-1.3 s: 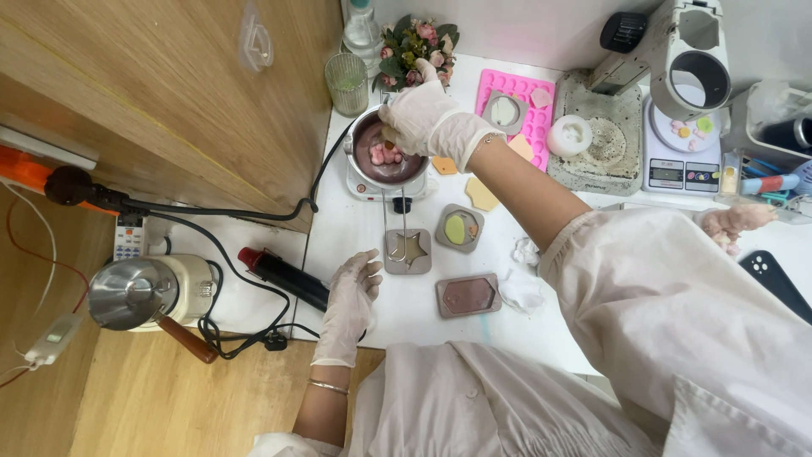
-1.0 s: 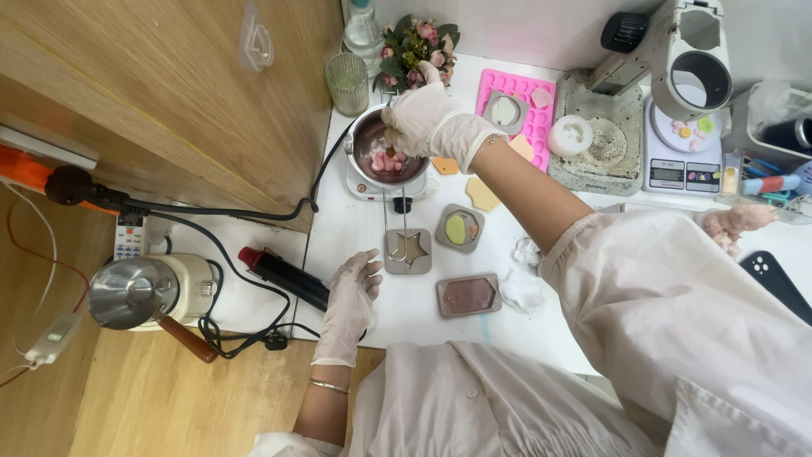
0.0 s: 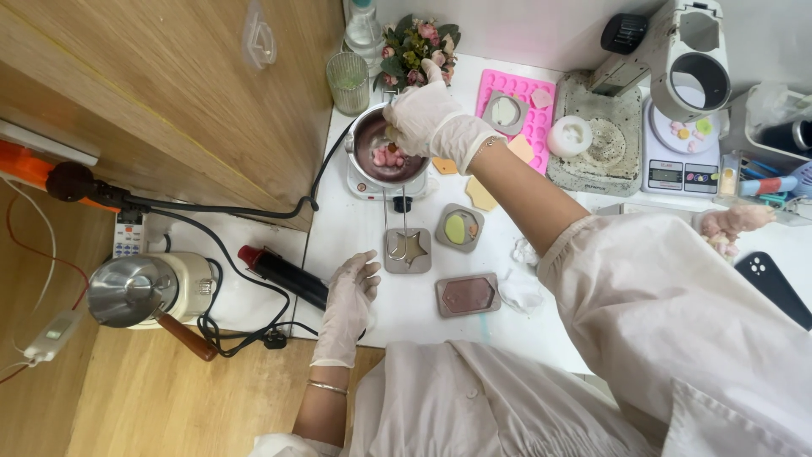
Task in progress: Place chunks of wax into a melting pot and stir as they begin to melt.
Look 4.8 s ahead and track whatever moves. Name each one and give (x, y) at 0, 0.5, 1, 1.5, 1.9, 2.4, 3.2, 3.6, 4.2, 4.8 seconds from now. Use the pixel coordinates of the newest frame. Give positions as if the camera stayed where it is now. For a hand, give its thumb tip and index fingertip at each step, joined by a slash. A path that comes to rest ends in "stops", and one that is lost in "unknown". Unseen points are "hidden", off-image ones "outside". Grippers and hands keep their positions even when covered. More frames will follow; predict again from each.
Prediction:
small gold spoon: (391, 140) (390, 136) (389, 138) (389, 139) (393, 141) (396, 137) (424, 148) (427, 155) (413, 164) (427, 143)
right hand: (391, 132)/(406, 126) (394, 136)/(409, 131) (392, 136)/(405, 131) (393, 136)/(406, 130) (394, 136)/(406, 131) (399, 132)/(411, 132) (435, 143)/(446, 146) (434, 141)/(445, 149) (438, 146)/(436, 158) (442, 138)/(450, 145)

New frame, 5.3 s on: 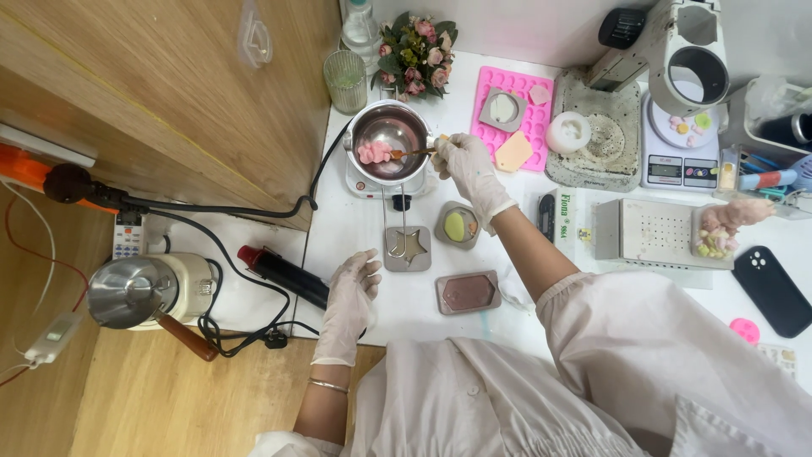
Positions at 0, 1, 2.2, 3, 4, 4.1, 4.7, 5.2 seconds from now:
small gold spoon: (415, 152) (414, 135) (398, 162) (410, 147) (406, 147) (403, 146) (405, 150) (407, 132)
pink wax chunk: (374, 152) (400, 152) (393, 156) (393, 151) (391, 156) (387, 156) (391, 159) (384, 153)
right hand: (438, 140)/(436, 153) (435, 130)/(437, 143) (411, 159)/(422, 163) (420, 143)/(433, 147) (414, 135)/(427, 143) (411, 135)/(425, 142) (407, 137)/(421, 144) (416, 128)/(430, 134)

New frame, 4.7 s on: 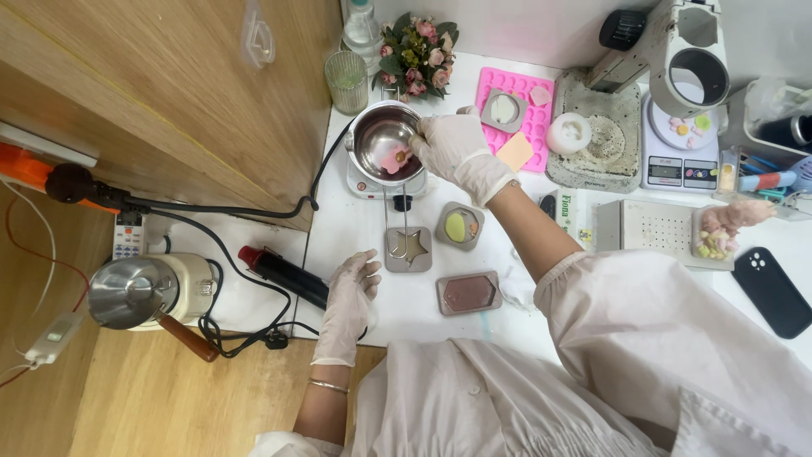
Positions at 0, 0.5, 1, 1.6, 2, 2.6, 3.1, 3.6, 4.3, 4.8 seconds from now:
small gold spoon: (409, 151) (411, 133) (418, 138) (407, 157) (424, 144) (411, 156) (418, 151) (413, 153) (401, 142) (410, 141)
pink wax chunk: (395, 160) (388, 154) (395, 160) (375, 145) (396, 160) (381, 147) (389, 162) (380, 157) (388, 159) (399, 150)
right hand: (410, 138)/(424, 145) (419, 129)/(433, 135) (427, 137)/(438, 142) (432, 142)/(433, 157) (438, 139)/(448, 143) (436, 143)/(435, 156) (431, 141)/(441, 148) (433, 143)/(435, 159) (423, 130)/(424, 147) (430, 135)/(435, 150)

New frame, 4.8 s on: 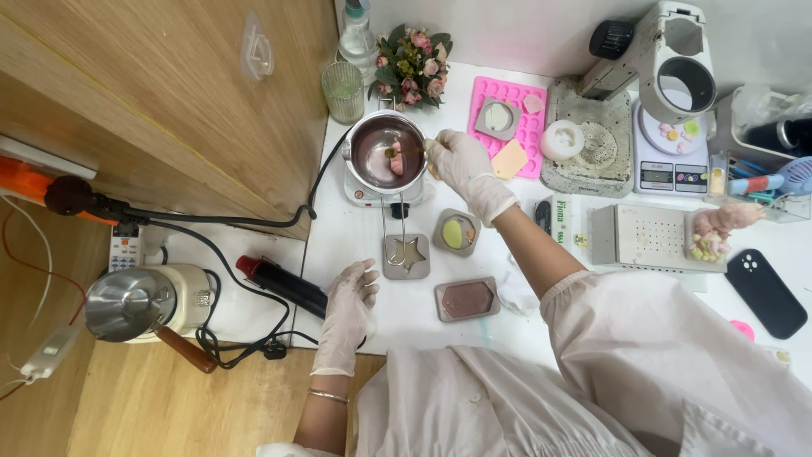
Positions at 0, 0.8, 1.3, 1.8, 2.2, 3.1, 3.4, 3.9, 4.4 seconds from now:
small gold spoon: (406, 150) (405, 163) (414, 153) (403, 158) (396, 170) (405, 154) (399, 155) stops
pink wax chunk: (396, 159) (383, 171) (397, 167) (383, 171) (385, 171) (386, 169) (384, 162) (383, 163) (381, 175)
right hand: (426, 144)/(432, 159) (421, 158)/(431, 161) (427, 148)/(438, 157) (415, 152)/(425, 156) (414, 171)/(424, 170) (420, 157)/(431, 155) (411, 158)/(423, 157) (404, 154)/(415, 154) (397, 153)/(410, 150)

